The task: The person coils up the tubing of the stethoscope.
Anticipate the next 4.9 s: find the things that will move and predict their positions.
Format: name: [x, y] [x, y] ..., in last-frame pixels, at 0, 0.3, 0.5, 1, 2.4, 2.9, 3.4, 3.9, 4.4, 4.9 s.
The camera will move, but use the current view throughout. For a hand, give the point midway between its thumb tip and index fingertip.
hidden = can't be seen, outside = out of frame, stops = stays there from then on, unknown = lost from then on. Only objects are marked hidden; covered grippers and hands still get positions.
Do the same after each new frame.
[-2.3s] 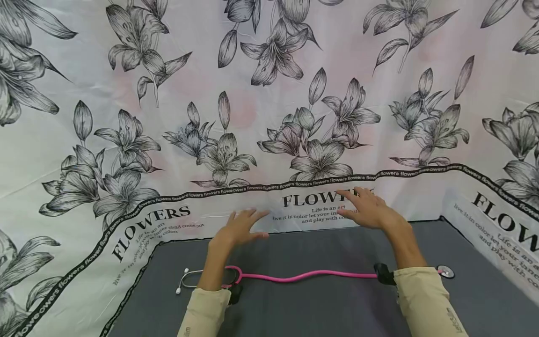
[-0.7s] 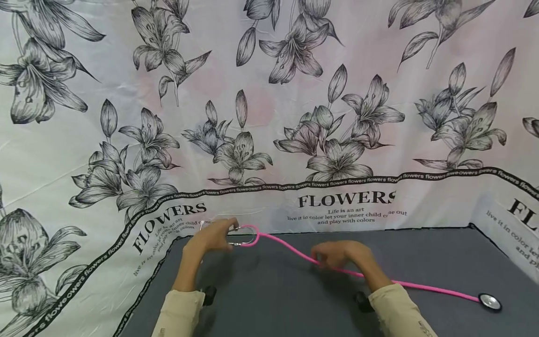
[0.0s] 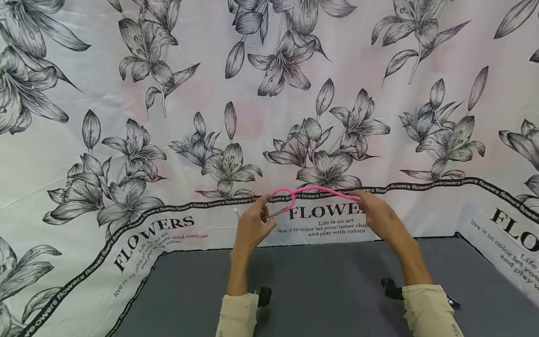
pink stethoscope: [335, 192] [339, 197] [337, 201] [331, 229] [308, 231] [313, 233] [318, 238] [319, 236] [315, 232] [312, 230]
left hand: [274, 205] [277, 205] [275, 206] [272, 210] [304, 224] [303, 229] [308, 234] [309, 226] [307, 222] [307, 220]
right hand: [357, 198] [366, 203] [363, 206] [341, 234] [310, 223] [315, 221] [326, 218] [326, 219] [321, 221] [308, 231]

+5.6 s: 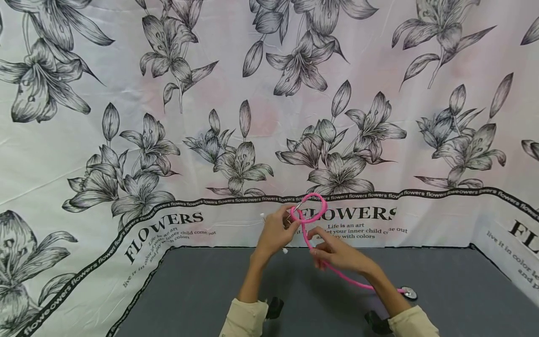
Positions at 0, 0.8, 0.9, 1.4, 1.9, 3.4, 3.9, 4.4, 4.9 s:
pink stethoscope: [307, 219] [316, 229] [320, 232] [329, 237] [333, 237] [324, 225] [323, 222] [312, 215] [310, 217]
left hand: [303, 213] [310, 223] [315, 227] [326, 235] [332, 236] [318, 214] [317, 211] [309, 206] [310, 207]
right hand: [311, 244] [328, 227] [331, 224] [341, 214] [344, 214] [333, 226] [329, 230] [319, 235] [313, 236]

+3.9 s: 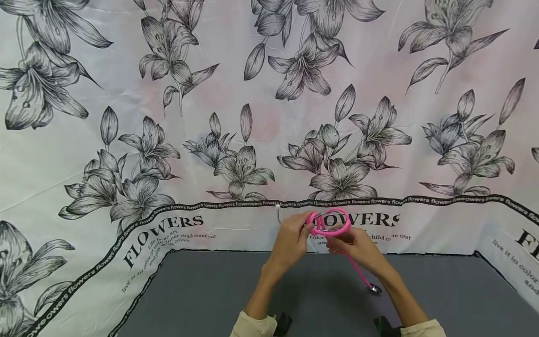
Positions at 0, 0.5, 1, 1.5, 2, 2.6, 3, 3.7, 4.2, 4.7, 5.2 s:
pink stethoscope: [325, 228] [313, 221] [311, 223] [320, 226] [329, 239] [333, 239] [333, 237] [336, 245] [336, 243] [337, 240] [335, 236]
left hand: [318, 218] [311, 213] [312, 213] [319, 221] [329, 230] [336, 239] [336, 235] [337, 242] [336, 241] [334, 237] [332, 232]
right hand: [331, 237] [321, 243] [314, 243] [322, 243] [340, 230] [341, 227] [342, 226] [343, 234] [346, 229] [344, 230] [341, 228]

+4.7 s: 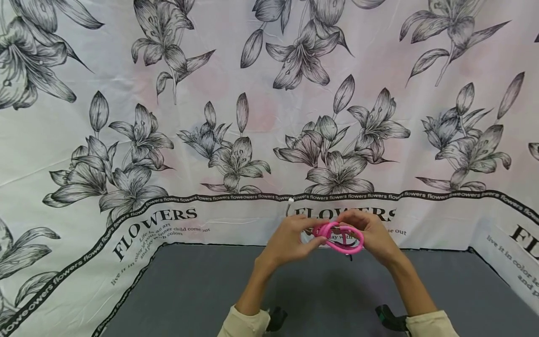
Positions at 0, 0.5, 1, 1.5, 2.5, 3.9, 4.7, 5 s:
pink stethoscope: [334, 234] [331, 230] [330, 228] [328, 231] [327, 228] [309, 218] [316, 232] [320, 238]
left hand: [331, 231] [328, 226] [328, 223] [331, 232] [326, 225] [309, 216] [319, 232] [325, 240]
right hand: [340, 224] [338, 222] [337, 219] [338, 217] [333, 217] [319, 247] [327, 224] [329, 227]

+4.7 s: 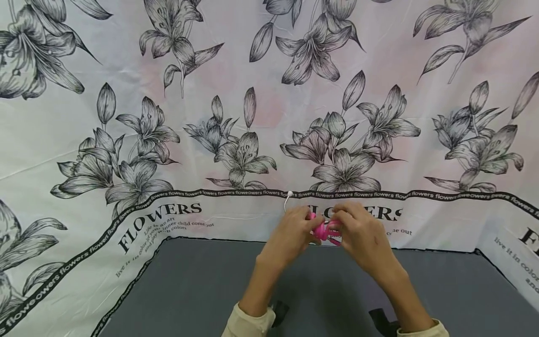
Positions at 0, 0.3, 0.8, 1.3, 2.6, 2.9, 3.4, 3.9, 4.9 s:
pink stethoscope: [323, 230] [326, 236] [332, 244] [329, 234] [310, 201] [313, 205] [322, 209] stops
left hand: [325, 230] [331, 239] [335, 247] [329, 233] [309, 204] [313, 206] [324, 215] stops
right hand: [334, 223] [335, 225] [337, 231] [338, 224] [333, 212] [336, 205] [342, 210] stops

